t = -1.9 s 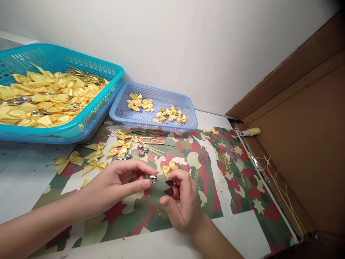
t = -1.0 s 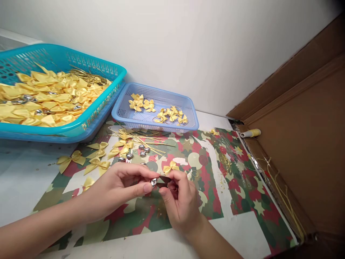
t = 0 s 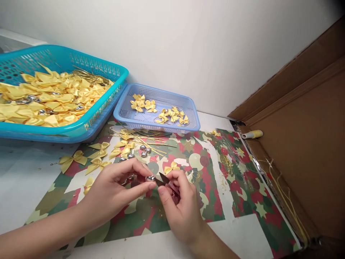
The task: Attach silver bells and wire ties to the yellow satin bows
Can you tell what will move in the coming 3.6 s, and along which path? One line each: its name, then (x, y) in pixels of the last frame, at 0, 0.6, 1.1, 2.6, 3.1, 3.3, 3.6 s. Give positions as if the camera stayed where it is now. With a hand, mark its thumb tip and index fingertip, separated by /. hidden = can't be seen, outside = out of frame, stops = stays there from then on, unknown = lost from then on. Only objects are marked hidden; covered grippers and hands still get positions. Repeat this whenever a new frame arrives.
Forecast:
thread snips: (168, 186) (167, 188) (167, 187) (173, 203) (169, 203) (182, 191) (176, 198)
silver bell: (151, 178) (152, 178) (152, 178) (154, 193) (154, 194) (154, 190) (154, 193)
left hand: (155, 180)/(150, 182) (150, 183)/(148, 188) (149, 181)/(149, 184) (150, 195)/(153, 200) (148, 189)/(157, 197) (148, 188)/(153, 195) (150, 191)/(153, 196)
right hand: (161, 190)/(164, 185) (159, 189)/(165, 190) (158, 188)/(165, 189) (155, 200)/(158, 202) (163, 194)/(156, 201) (165, 186)/(169, 192) (155, 199)/(160, 199)

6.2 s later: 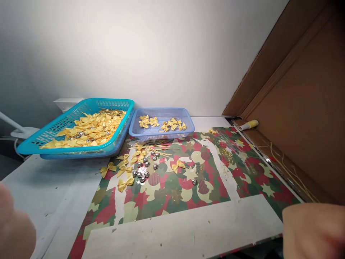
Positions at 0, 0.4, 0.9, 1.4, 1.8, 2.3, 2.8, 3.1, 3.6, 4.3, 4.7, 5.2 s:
thread snips: hidden hidden hidden (161, 154) (165, 156) (163, 159) (160, 162) (168, 162) (167, 173) (166, 169) stops
silver bell: (155, 167) (155, 167) (155, 167) (155, 167) (155, 167) (156, 168) (158, 170) (158, 171) (158, 177) (156, 173) (157, 176) (154, 173)

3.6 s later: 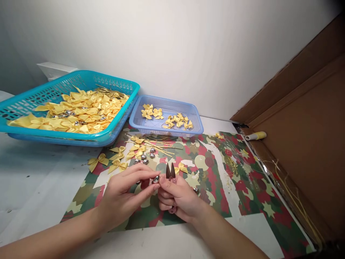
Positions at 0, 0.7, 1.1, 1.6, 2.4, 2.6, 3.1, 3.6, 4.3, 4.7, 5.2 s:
thread snips: (171, 181) (169, 174) (167, 177) (168, 174) (167, 175) (167, 176) (167, 174) (168, 177) (167, 177) (168, 178) (172, 176)
silver bell: (156, 179) (154, 173) (155, 177) (152, 173) (153, 177) stops
left hand: (154, 183)/(160, 178) (156, 174)/(156, 169) (157, 179)/(158, 172) (155, 176)/(155, 170) (153, 181)/(151, 177) (152, 182)/(151, 180) (153, 181)/(149, 181) (153, 180)/(148, 178) (152, 181)/(148, 181) (152, 180)/(149, 180) (154, 179)/(149, 179)
right hand: (160, 175)/(164, 189) (164, 177)/(162, 173) (163, 179)/(160, 175) (165, 177)/(162, 173) (165, 178)/(164, 174) (164, 178)/(164, 173) (165, 174)/(165, 170) (163, 178)/(163, 176) (163, 178)/(163, 179) (160, 179)/(160, 183) (162, 177)/(165, 176)

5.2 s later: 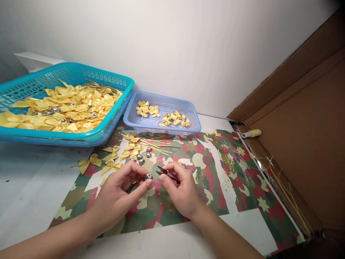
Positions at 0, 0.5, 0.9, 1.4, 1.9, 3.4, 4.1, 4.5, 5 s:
thread snips: (169, 176) (172, 181) (173, 180) (176, 175) (177, 173) (168, 173) stops
silver bell: (149, 177) (154, 183) (155, 185) (152, 178) (142, 184) hidden hidden hidden hidden
left hand: (150, 180)/(145, 179) (152, 186)/(155, 184) (153, 187)/(159, 186) (150, 180)/(152, 180) (148, 170)/(150, 162) (155, 164)/(155, 170) (157, 167)/(156, 171) (158, 164)/(158, 171) (157, 168)/(159, 164)
right hand: (159, 177)/(162, 176) (159, 184)/(156, 189) (158, 186)/(158, 189) (161, 180)/(162, 184) (166, 171)/(169, 180) (160, 176)/(161, 174) (160, 177)/(162, 175) (160, 179)/(163, 176) (160, 180)/(164, 179)

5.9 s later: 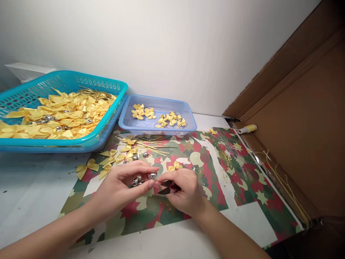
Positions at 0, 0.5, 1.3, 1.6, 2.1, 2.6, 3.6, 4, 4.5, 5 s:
thread snips: (170, 188) (163, 192) (162, 194) (166, 192) (182, 182) (190, 148) (228, 154) stops
silver bell: (153, 176) (154, 182) (154, 183) (154, 183) (153, 179) (155, 186) hidden hidden hidden hidden
yellow satin bow with gold tie: (176, 167) (176, 167) (176, 167) (176, 167) (176, 167) (176, 167) (176, 167) (191, 176) (189, 198) (178, 213)
left hand: (154, 181)/(160, 174) (156, 185)/(163, 186) (156, 186)/(164, 188) (155, 186)/(166, 185) (153, 184)/(160, 178) (153, 187)/(158, 187) (169, 175)/(167, 170) (179, 172)/(174, 176) (179, 196)/(175, 198) (167, 204)/(166, 208)
right hand: (163, 182)/(157, 187) (168, 182)/(157, 190) (168, 182)/(159, 190) (170, 182)/(160, 190) (166, 177)/(168, 181) (186, 155)/(185, 150) (187, 166)/(188, 173) (205, 151)/(202, 155) (222, 143)/(229, 144) (210, 148)/(215, 146)

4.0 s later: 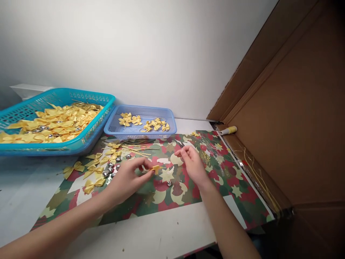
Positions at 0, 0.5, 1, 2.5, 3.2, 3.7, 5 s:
silver bell: (169, 183) (169, 183) (169, 183) (166, 161) (162, 185) (159, 183) (153, 191)
yellow satin bow with gold tie: (155, 169) (147, 186) (134, 196) (149, 200) (146, 201) (145, 193) (152, 180)
left hand: (154, 169)/(151, 174) (150, 188)/(148, 192) (135, 193)/(136, 199) (165, 163)/(158, 158) (164, 163)/(167, 163) (144, 196)/(146, 195) (155, 179)/(155, 179)
right hand: (181, 151)/(179, 154) (198, 144)/(203, 144) (187, 148)/(191, 146) (172, 165)/(175, 169) (165, 165)/(164, 167) (194, 152)/(190, 156) (165, 152)/(162, 156)

